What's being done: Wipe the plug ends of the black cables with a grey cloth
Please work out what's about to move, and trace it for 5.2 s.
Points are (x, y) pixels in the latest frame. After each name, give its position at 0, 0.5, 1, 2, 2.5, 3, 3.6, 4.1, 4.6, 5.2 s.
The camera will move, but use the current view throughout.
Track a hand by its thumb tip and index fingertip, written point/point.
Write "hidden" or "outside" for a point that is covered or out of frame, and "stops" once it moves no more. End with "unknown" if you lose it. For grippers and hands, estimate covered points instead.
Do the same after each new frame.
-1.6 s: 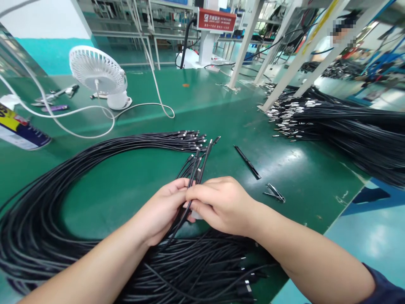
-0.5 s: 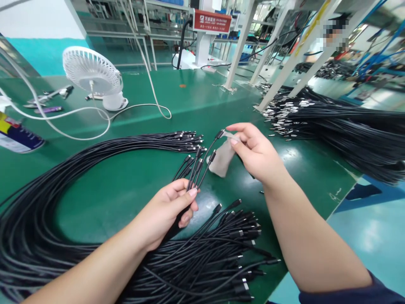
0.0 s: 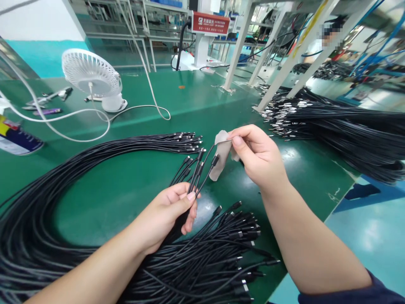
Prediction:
grey cloth: (221, 155) (215, 167) (212, 167) (220, 167) (217, 166) (216, 169) (215, 168) (211, 173) (214, 170) (210, 168)
left hand: (203, 192)/(198, 202) (201, 191)/(197, 202) (201, 191)/(197, 200) (202, 190)/(197, 201) (203, 193)/(197, 203) (202, 190)/(196, 201) (202, 188)/(195, 197) (201, 188)/(194, 199) (202, 188)/(194, 197) (196, 185)/(197, 197)
right hand: (232, 140)/(228, 142) (224, 164)/(218, 167) (214, 150)/(212, 157) (214, 155)/(218, 161) (213, 151)/(217, 160) (211, 159)/(214, 166) (208, 161)/(214, 166) (205, 159)/(209, 167) (209, 161)/(212, 166) (212, 160)/(212, 163)

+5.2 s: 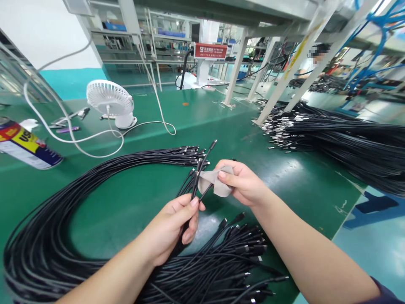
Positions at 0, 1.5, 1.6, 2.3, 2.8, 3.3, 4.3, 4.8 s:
grey cloth: (215, 182) (213, 176) (214, 176) (216, 173) (217, 195) (235, 183) (250, 180) (234, 202)
small bunch of black cables: (194, 198) (194, 200) (194, 201) (197, 203) (197, 203) (195, 202) (194, 209) (200, 209)
left hand: (203, 197)/(204, 209) (209, 198)/(200, 209) (209, 198)/(201, 210) (213, 202)/(205, 214) (208, 205)/(204, 219) (209, 204)/(207, 213) (207, 208)/(207, 223) unknown
right hand: (217, 174)/(217, 177) (220, 166)/(217, 173) (221, 165)/(218, 173) (225, 168)/(222, 164) (211, 179)/(216, 190) (236, 152)/(235, 158) (277, 144)/(282, 149) (183, 242)/(176, 246)

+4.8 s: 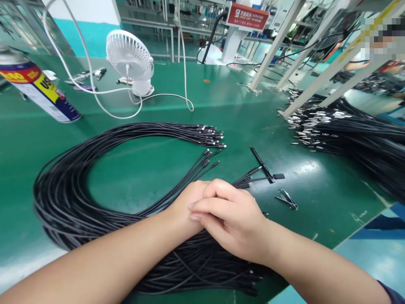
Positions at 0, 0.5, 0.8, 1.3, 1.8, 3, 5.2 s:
grey cloth: (261, 183) (234, 209) (261, 191) (255, 176) (253, 174) (238, 172) (222, 167)
small bunch of black cables: (213, 187) (218, 189) (208, 176) (206, 168) (210, 173) (211, 175) (211, 178)
right hand: (197, 211)/(189, 214) (240, 180)/(237, 198) (309, 133)/(294, 156) (255, 135)/(256, 128) (258, 130)/(252, 139) (240, 152)/(234, 163) (219, 152)/(220, 157)

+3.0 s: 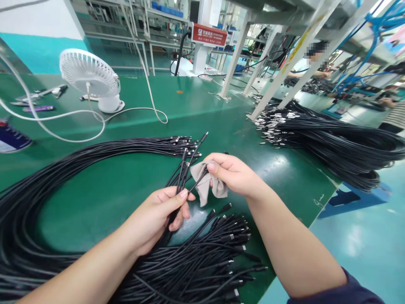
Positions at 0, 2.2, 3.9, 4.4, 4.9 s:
grey cloth: (208, 182) (194, 179) (194, 180) (195, 181) (197, 178)
right hand: (206, 164)/(205, 174) (189, 164)/(193, 169) stops

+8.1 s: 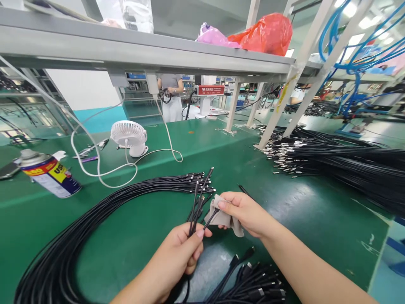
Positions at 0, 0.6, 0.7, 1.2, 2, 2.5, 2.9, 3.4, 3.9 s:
grey cloth: (223, 216) (221, 213) (222, 212) (221, 213) (219, 212) (221, 206) (222, 204) (212, 217) (225, 221)
left hand: (210, 226)/(208, 236) (210, 224)/(208, 238) (210, 225)/(209, 239) (211, 227)/(210, 238) (212, 231)/(211, 242) (207, 224)/(209, 237) (210, 226)/(208, 237) (217, 237)/(202, 244) (215, 240)/(200, 244)
right hand: (214, 201)/(216, 212) (212, 201)/(219, 209) (213, 201)/(221, 208) (215, 196)/(219, 208) (218, 198)/(221, 211) (221, 195)/(222, 204) (225, 191)/(216, 201) (218, 202)/(207, 202) (219, 204)/(229, 217)

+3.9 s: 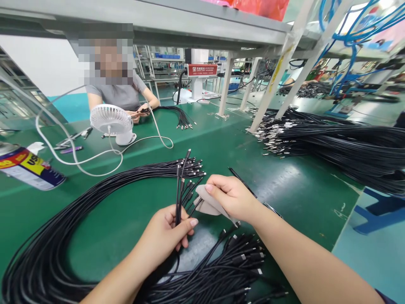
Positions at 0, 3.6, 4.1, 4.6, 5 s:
grey cloth: (211, 202) (195, 214) (193, 216) (192, 211) (194, 210)
small bunch of black cables: (180, 216) (186, 236) (183, 237) (182, 234) (185, 214)
right hand: (205, 186)/(215, 198) (196, 205)/(196, 212) (193, 207)/(197, 217) (192, 203)/(198, 215) (193, 202)/(193, 213)

